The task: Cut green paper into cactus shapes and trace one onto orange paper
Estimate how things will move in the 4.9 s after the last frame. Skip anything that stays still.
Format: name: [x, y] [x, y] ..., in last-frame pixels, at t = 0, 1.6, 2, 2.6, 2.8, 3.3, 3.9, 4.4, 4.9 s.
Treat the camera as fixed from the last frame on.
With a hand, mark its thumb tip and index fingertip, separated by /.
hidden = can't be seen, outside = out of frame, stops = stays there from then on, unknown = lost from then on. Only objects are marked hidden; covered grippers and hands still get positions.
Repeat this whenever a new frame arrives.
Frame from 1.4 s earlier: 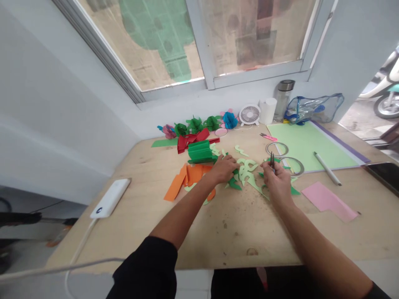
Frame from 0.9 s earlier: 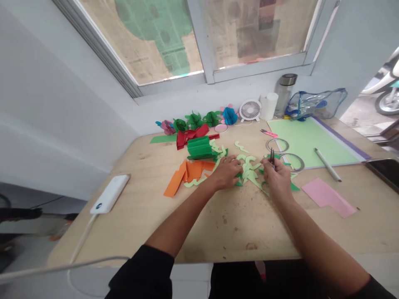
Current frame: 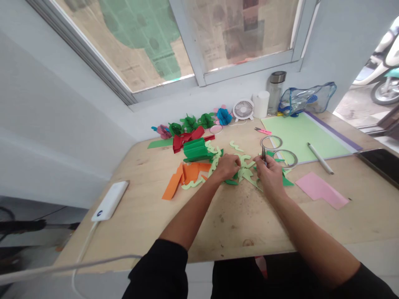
blue-handled scissors: [264, 157] [265, 157] [267, 156] [284, 151] [292, 151] [298, 161] [294, 162] [257, 164] [268, 153]
light green cactus cutouts: [244, 166] [238, 158] [235, 157] [235, 157] [235, 157] [235, 157] [235, 157] [237, 159] [217, 157]
green paper scraps: [285, 176] [285, 176] [285, 176] [264, 171] [265, 170] [268, 171] [264, 172] [244, 177] [244, 177]
left hand: [236, 168]/[239, 168] [231, 162]/[233, 162] [239, 175]/[242, 168] [251, 181]/[251, 182] [253, 182]/[251, 185] [259, 186]/[257, 189] [263, 178]/[263, 178] [240, 172]/[240, 171] [247, 176]/[246, 175]
right hand: [256, 157]/[255, 162] [257, 156]/[256, 160] [258, 156]/[257, 159] [271, 146]/[275, 152] [278, 147]/[281, 152] [284, 157]/[287, 161] [279, 158]/[282, 162] [248, 166]/[254, 170] [257, 156]/[261, 159]

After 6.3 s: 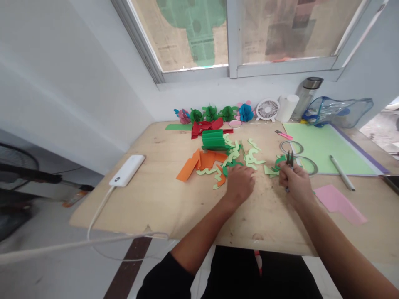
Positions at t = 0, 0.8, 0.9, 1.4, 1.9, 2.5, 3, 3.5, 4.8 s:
blue-handled scissors: [289, 163] [258, 168] [258, 166] [259, 162] [258, 160] [259, 160] [259, 162] [265, 161] [277, 156]
orange paper rectangle: hidden hidden hidden [217, 157] [217, 157] [219, 160] [229, 156] [253, 164] [265, 156]
dark green cactus cutout: [229, 167] [245, 172] stops
left hand: [253, 176]/[254, 174] [238, 179]/[237, 176] [239, 177]/[239, 174] [206, 174]/[209, 173] [224, 169]/[226, 166] [220, 159]/[222, 156] [229, 165]/[231, 165] [235, 171]/[238, 169] [227, 143]/[230, 145]
right hand: [278, 163]/[279, 166] [247, 170]/[251, 174] [247, 170]/[251, 174] [250, 164]/[253, 169] [249, 162]/[252, 167] [251, 162]/[252, 167] [250, 163]/[252, 168] [255, 160]/[258, 168] [268, 152]/[271, 163]

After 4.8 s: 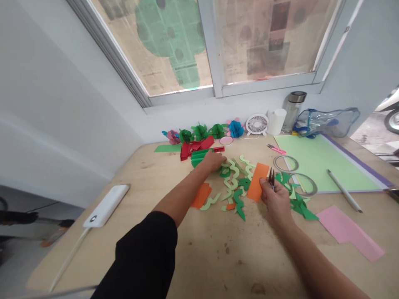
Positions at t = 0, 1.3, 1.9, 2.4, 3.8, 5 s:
blue-handled scissors: [272, 181] [269, 181] [272, 180] [306, 178] [283, 200] [292, 200]
orange paper rectangle: [258, 182] [255, 182] [258, 181] [288, 175] [267, 202] [274, 202]
light green cactus cutouts: [233, 174] [233, 174] [233, 174] [243, 178] [238, 183] [244, 174]
left hand: [219, 163]/[222, 165] [222, 163]/[223, 153] [222, 150]/[225, 139] [240, 164]/[241, 151] [207, 214]/[207, 208] [235, 187]/[235, 187]
right hand: [261, 178]/[266, 188] [258, 178]/[265, 190] [261, 177]/[268, 189] [290, 173]/[296, 182] [268, 199]/[279, 211] [276, 200]/[288, 214]

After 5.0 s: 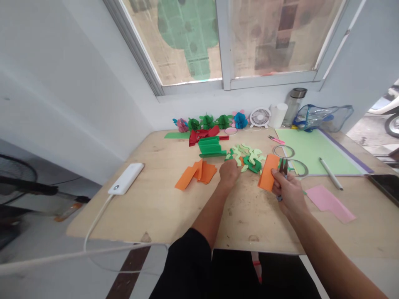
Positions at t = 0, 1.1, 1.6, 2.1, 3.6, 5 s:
blue-handled scissors: [283, 170] [259, 175] [270, 174] [276, 169] [284, 175] [272, 180]
orange paper rectangle: [269, 172] [248, 181] [242, 179] stops
white pen: [331, 173] [331, 173] [331, 173] [331, 173] [331, 173] [322, 172]
green paper scraps: [278, 162] [278, 162] [278, 162] [290, 168] [305, 175] [302, 174]
left hand: [237, 168]/[237, 168] [250, 179]/[247, 182] [245, 176]/[240, 179] stops
right hand: [271, 169]/[279, 181] [249, 176]/[253, 182] [262, 166]/[262, 170] [270, 161]/[269, 163] [277, 170]/[274, 175] [324, 178]/[324, 176]

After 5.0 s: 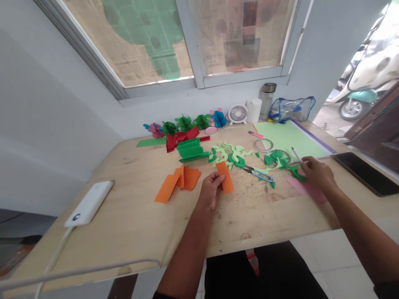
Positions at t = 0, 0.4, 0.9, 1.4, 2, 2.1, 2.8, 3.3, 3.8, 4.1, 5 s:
pink paper sheet: [309, 189] [309, 189] [309, 189] [304, 188] [313, 178] [315, 173] [243, 132] [238, 137] stops
white pen: [298, 158] [260, 157] stops
right hand: [300, 163]/[300, 162] [263, 162]/[262, 161] [299, 164]/[300, 161] [303, 182]/[306, 177] [315, 177]/[320, 179] [320, 170]/[323, 169] [249, 128]/[248, 128] [252, 136]/[257, 137] [257, 136]/[258, 136] [260, 133]/[258, 133] [257, 173]/[257, 172]

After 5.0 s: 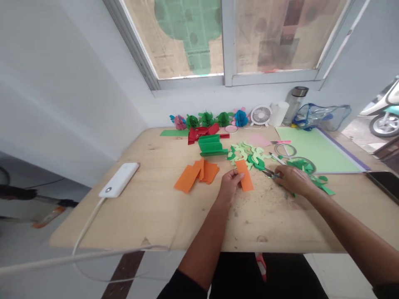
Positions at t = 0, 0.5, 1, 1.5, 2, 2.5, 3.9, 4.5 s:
right hand: [277, 178]/[277, 178] [263, 170]/[263, 169] [265, 164]/[264, 167] [255, 160]/[259, 160] [257, 162]/[261, 163] [259, 166]/[262, 165] [258, 162]/[259, 162] [259, 156]/[261, 158]

